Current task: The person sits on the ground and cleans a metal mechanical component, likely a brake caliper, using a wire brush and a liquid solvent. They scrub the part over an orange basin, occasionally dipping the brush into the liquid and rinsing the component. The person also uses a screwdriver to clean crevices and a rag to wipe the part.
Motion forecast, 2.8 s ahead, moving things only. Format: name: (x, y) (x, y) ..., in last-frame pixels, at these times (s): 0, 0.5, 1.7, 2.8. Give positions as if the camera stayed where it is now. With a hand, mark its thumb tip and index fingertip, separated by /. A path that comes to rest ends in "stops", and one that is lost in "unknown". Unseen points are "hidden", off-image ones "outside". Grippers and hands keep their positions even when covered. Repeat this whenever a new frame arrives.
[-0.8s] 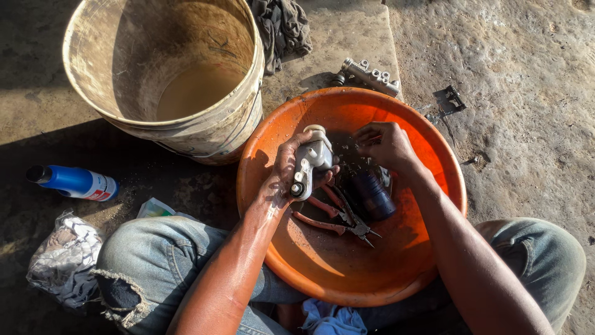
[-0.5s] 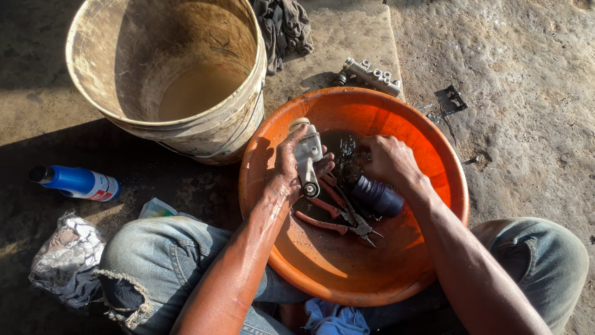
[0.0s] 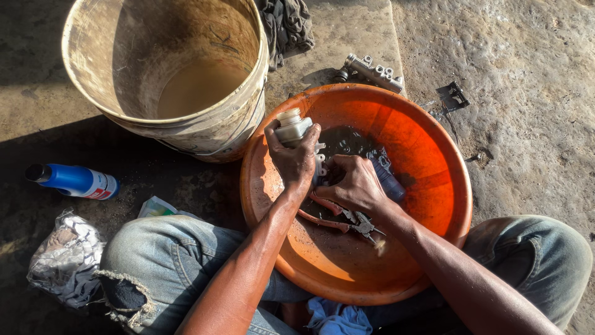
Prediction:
white plastic brake fluid reservoir part: (302, 141) (308, 137) (310, 145) (321, 149)
small cleaning brush: (358, 219) (338, 178) (367, 139) hidden
left hand: (315, 128)/(288, 120) (325, 127)/(296, 113) (288, 113)/(318, 126) (308, 129)/(320, 135)
right hand: (320, 190)/(328, 177) (322, 187)/(338, 181) (355, 140)/(363, 140) (317, 198)/(313, 186)

